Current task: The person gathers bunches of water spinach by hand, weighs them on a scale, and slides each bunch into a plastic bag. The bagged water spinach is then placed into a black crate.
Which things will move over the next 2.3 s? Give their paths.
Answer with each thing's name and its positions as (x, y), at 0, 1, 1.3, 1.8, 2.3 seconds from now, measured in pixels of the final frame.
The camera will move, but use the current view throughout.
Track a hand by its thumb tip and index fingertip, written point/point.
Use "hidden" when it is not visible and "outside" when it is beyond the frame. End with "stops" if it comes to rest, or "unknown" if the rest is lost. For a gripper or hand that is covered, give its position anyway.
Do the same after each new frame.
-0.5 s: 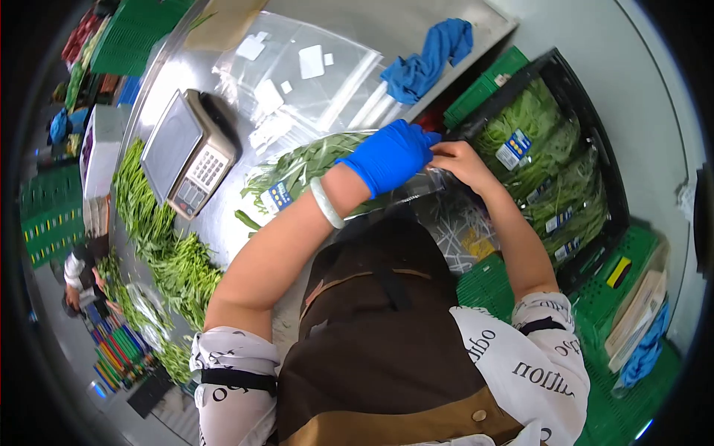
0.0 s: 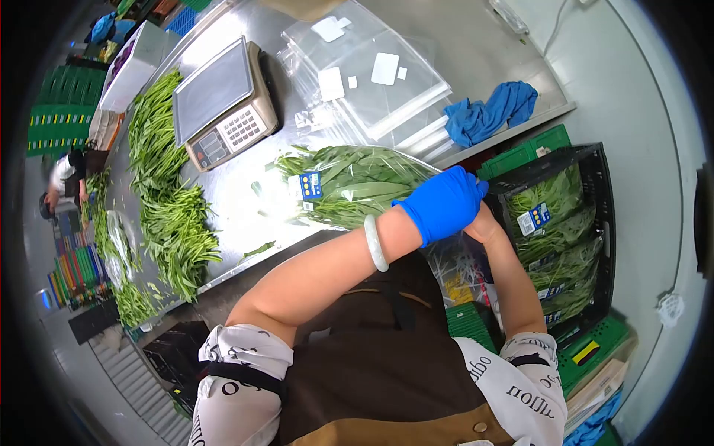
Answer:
clear labeled bag of water spinach: (359, 186) (343, 185) (348, 184) stops
right hand: (456, 205)/(449, 191) (358, 181)/(352, 172) (357, 183)/(354, 174) (365, 177)/(366, 171) (373, 188)/(372, 183)

